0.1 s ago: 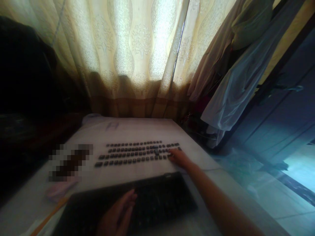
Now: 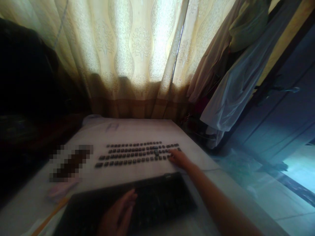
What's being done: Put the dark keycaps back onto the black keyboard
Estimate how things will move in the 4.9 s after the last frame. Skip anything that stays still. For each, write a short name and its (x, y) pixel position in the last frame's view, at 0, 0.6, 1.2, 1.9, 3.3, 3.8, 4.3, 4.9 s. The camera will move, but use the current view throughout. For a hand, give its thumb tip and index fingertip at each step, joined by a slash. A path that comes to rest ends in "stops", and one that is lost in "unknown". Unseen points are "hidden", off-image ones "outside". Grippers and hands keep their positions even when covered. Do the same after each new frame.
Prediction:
black keyboard: (128, 207) (127, 207) (131, 204) (137, 209) (158, 207) (155, 207) (158, 205) (154, 205)
keycap puller with black handle: hidden hidden hidden (163, 177) hidden hidden hidden (117, 201)
left hand: (130, 208)/(134, 192) (103, 201)/(107, 188) (58, 209)/(65, 195) unknown
right hand: (171, 158)/(168, 153) (165, 181)/(162, 182) (161, 199)/(157, 206) (156, 181)/(157, 178) (157, 179)/(159, 179) (155, 182)/(157, 182) (144, 192)/(147, 191) (106, 203)/(110, 204)

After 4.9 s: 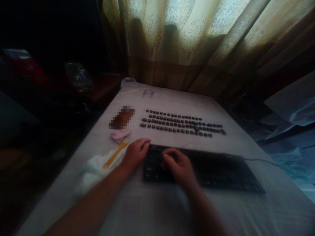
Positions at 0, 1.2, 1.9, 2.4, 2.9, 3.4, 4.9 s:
keycap puller with black handle: (171, 156) (165, 168) (167, 166) (167, 167) (181, 160) (185, 159) (184, 155)
wide dark keycap: hidden hidden hidden hidden hidden (166, 161) (147, 134)
left hand: (147, 144)/(151, 142) (147, 145)/(151, 142) (149, 146)/(153, 145) (149, 147)/(153, 145) (149, 145)/(152, 144) (164, 168)/(165, 157) (143, 133)/(144, 132)
right hand: (163, 154)/(163, 156) (155, 163)/(157, 167) (158, 162)/(155, 168) (160, 162)/(157, 170) (172, 155)/(167, 164) (176, 153)/(171, 160) (177, 149)/(171, 158)

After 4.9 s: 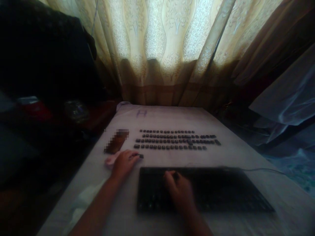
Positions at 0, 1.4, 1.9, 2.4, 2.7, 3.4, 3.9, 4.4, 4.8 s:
keycap puller with black handle: (176, 176) (174, 176) (174, 177) (177, 174) (174, 175) (167, 184) (163, 183) (162, 184) (161, 184)
left hand: (136, 156)/(137, 154) (134, 156)/(136, 154) (131, 155)/(137, 152) (132, 155)/(136, 150) (132, 155)/(136, 151) (134, 156)/(139, 151) (136, 176)/(138, 171) (140, 178)/(142, 168) (140, 178)/(142, 168)
right hand: (167, 171)/(164, 180) (165, 173)/(162, 182) (165, 173)/(162, 183) (168, 172)/(165, 176) (166, 177)/(164, 177) (160, 188)/(157, 191) (157, 190)/(154, 194) (152, 194)/(151, 198) (152, 193)/(156, 198)

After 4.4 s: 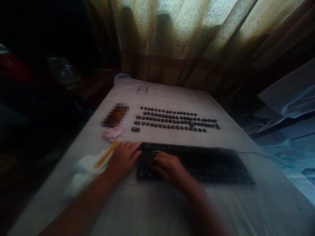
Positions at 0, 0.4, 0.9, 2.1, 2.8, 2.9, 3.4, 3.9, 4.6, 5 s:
keycap puller with black handle: (163, 157) (162, 158) (160, 158) (171, 158) (174, 150) (175, 150) (177, 149) stops
small dark keycap: hidden hidden hidden (151, 159) (138, 135) (140, 131) (144, 130) (142, 129) stops
left hand: (140, 151)/(141, 143) (140, 152)/(142, 143) (140, 152)/(142, 143) (148, 162)/(150, 158) (137, 136)/(140, 134) (139, 133)/(142, 130) (143, 132)/(146, 129) (141, 131)/(143, 128) stops
right hand: (152, 165)/(150, 168) (152, 165)/(155, 169) (157, 160)/(158, 169) (162, 157)/(155, 156) (168, 151)/(162, 148) (168, 150)/(162, 148) (170, 149)/(164, 147) (170, 149)/(164, 148) (171, 150)/(166, 149) (173, 150)/(168, 148)

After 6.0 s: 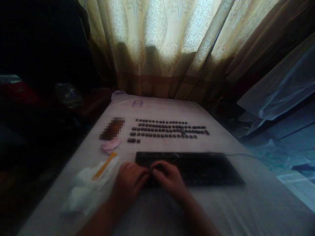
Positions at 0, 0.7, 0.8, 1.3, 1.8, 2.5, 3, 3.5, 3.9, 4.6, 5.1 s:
keycap puller with black handle: (160, 168) (165, 181) (166, 180) (170, 175) (171, 172) (160, 179) (164, 173) (170, 165) (168, 165) (161, 170) (160, 174)
left hand: (147, 174)/(148, 173) (152, 181)/(156, 182) (151, 179)/(155, 180) (150, 179)/(154, 175) (139, 169)/(143, 165) (136, 166)/(141, 161) (137, 167)/(142, 162) (136, 167)/(142, 162) (141, 169)/(144, 164) (149, 176)/(149, 172) (143, 172)/(144, 172)
right hand: (154, 171)/(151, 170) (157, 180)/(156, 182) (156, 180)/(155, 182) (162, 175)/(161, 176) (165, 173)/(162, 173) (157, 178)/(153, 183) (158, 173)/(154, 176) (163, 167)/(160, 168) (162, 167)/(158, 168) (156, 171)/(152, 173) (155, 174)/(151, 175)

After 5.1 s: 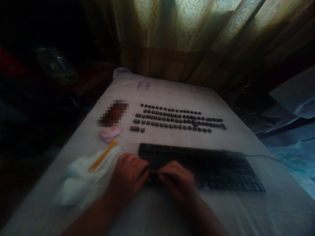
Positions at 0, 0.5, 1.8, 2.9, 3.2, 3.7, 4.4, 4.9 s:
black keyboard: (197, 168) (197, 168) (197, 168) (197, 168) (197, 168) (194, 169) (179, 164) (178, 163)
keycap puller with black handle: (168, 176) (168, 164) hidden hidden hidden hidden (168, 160) (168, 160)
small dark keycap: (153, 176) (152, 166) (150, 168) (148, 131) stops
left hand: (147, 168)/(148, 168) (147, 167)/(151, 160) (144, 171)/(151, 155) (133, 151)/(137, 144) (133, 151)/(137, 144) (134, 152)/(138, 145) (134, 152)/(136, 145) (130, 149)/(132, 142)
right hand: (162, 175)/(157, 176) (175, 163)/(166, 159) (156, 171)/(151, 165) (149, 131)/(147, 131) (150, 132)/(148, 128) (193, 136)/(188, 133) (228, 152)/(226, 148) (227, 151)/(225, 147)

